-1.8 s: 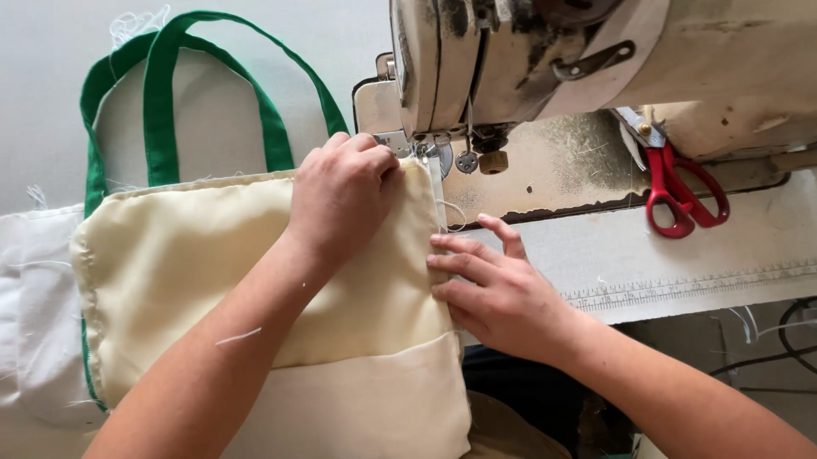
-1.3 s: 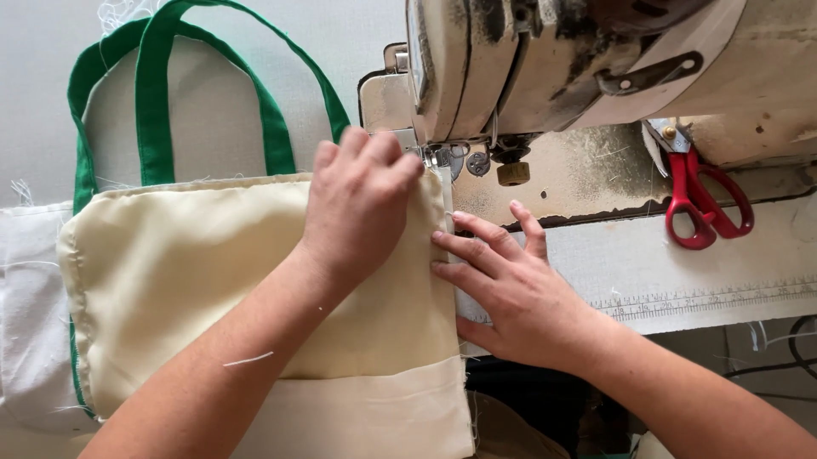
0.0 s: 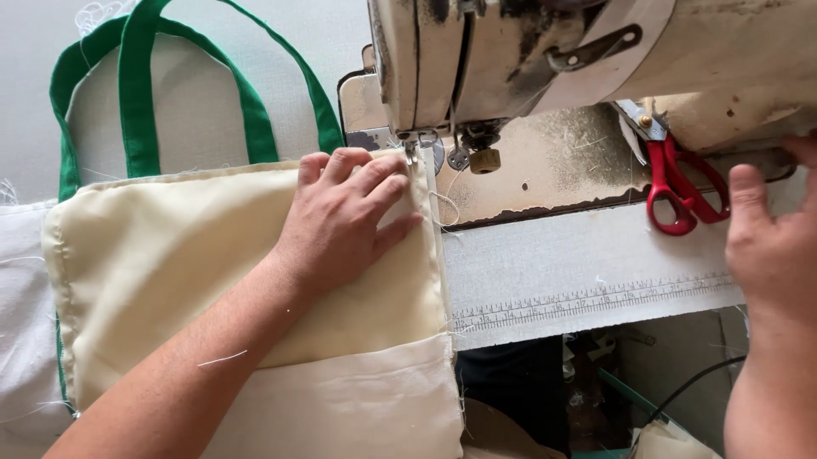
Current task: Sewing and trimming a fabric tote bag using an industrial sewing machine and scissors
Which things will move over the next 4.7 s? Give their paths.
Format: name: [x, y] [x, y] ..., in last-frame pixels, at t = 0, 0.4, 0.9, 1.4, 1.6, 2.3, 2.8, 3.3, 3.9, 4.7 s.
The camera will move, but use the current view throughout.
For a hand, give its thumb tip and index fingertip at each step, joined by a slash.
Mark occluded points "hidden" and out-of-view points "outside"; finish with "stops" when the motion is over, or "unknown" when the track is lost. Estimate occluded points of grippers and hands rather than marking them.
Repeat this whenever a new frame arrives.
cream tote bag with green handles: [236, 287] [234, 283] [257, 328] [258, 338] [253, 337] [230, 326] [233, 307] [244, 300] [246, 324] [239, 286]
left hand: [420, 214]/[403, 185] [421, 221]/[404, 193] outside [100, 257]/[136, 225] [267, 298]/[178, 213] [371, 368]/[349, 306] [365, 379]/[376, 313] [197, 219]/[175, 194] [444, 423]/[443, 395] [414, 281]/[405, 190]
right hand: [738, 162]/[782, 144] [720, 176]/[743, 159] [562, 368]/[536, 366] outside/[421, 452] [428, 441]/[427, 440] outside/[404, 458] [413, 371]/[411, 326] [426, 366]/[425, 335] [436, 348]/[428, 323] [444, 358]/[428, 321]

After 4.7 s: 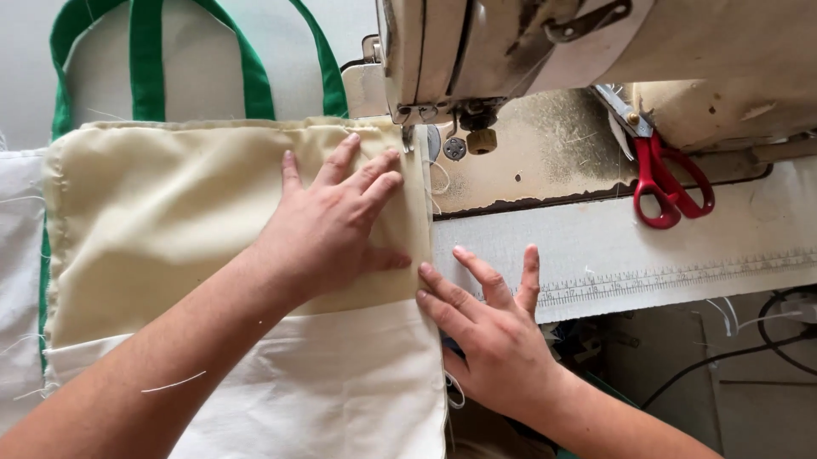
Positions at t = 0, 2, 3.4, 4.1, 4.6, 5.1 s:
cream tote bag with green handles: [230, 261] [219, 217] [131, 221] [224, 246] [226, 247] [234, 237]
red-handled scissors: [648, 148] hidden [646, 187] stops
left hand: [406, 261]/[399, 172] [296, 8]/outside [161, 318]/[163, 354] [398, 337]/[402, 314] [393, 347]/[408, 341] [416, 262]/[415, 226]

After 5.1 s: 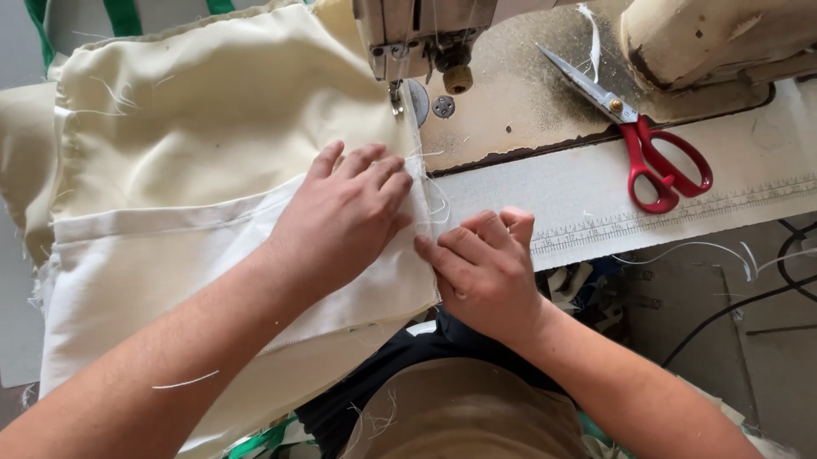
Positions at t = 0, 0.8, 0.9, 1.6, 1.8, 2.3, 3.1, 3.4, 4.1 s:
cream tote bag with green handles: [230, 204] [223, 184] [222, 170] [202, 166] [216, 165] [212, 192] [223, 188] [216, 180] [227, 174]
left hand: [405, 217]/[400, 183] [389, 201]/[392, 169] [388, 185]/[391, 149] [338, 134]/[343, 116] [386, 246]/[387, 247] [298, 181]/[303, 163] [375, 282]/[369, 211] [386, 289]/[397, 209] [385, 224]/[387, 229]
right hand: [428, 240]/[415, 240] [423, 241]/[407, 170] [427, 218]/[405, 152] [415, 252]/[400, 233] [393, 288]/[381, 285] [404, 298]/[407, 308] [387, 304]/[393, 242] [396, 299]/[415, 247] [415, 308]/[421, 269]

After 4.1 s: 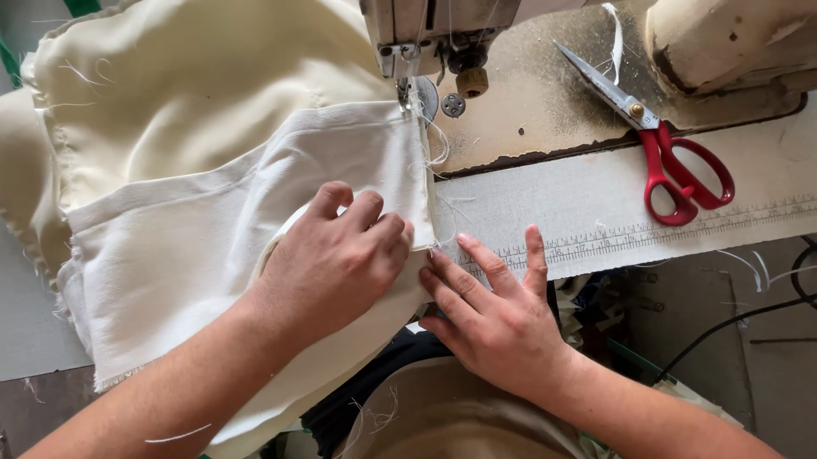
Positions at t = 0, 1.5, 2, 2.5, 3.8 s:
cream tote bag with green handles: [223, 172] [212, 125] [212, 120] [213, 117] [202, 93]
left hand: [389, 229]/[391, 233] [399, 185]/[417, 146] [392, 177]/[389, 188] [406, 175]/[406, 176] [386, 139]/[388, 158]
right hand: [416, 316]/[425, 276] [439, 138]/[436, 91] [421, 186]/[417, 189] [422, 174]/[420, 177] [431, 202]/[407, 212]

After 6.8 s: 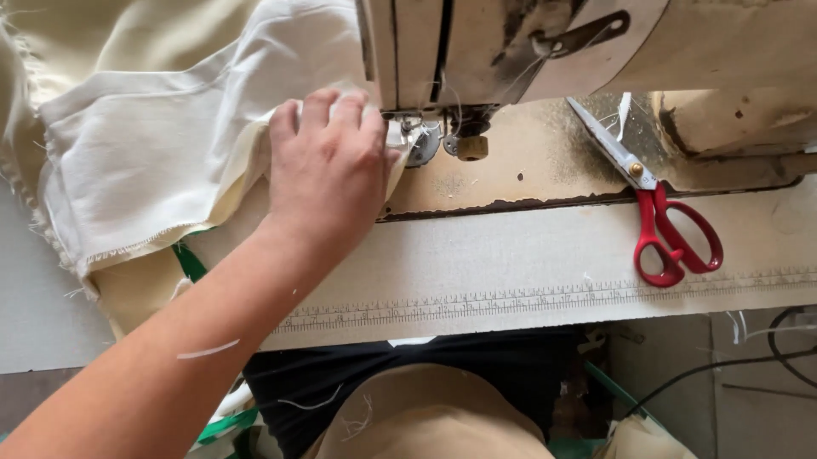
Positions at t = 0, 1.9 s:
cream tote bag with green handles: [192, 102] [211, 150]
red-handled scissors: [650, 191] [539, 179]
left hand: [397, 153]/[370, 123] [408, 181]/[391, 129]
right hand: [721, 238]/[718, 205] [555, 222]/[613, 202]

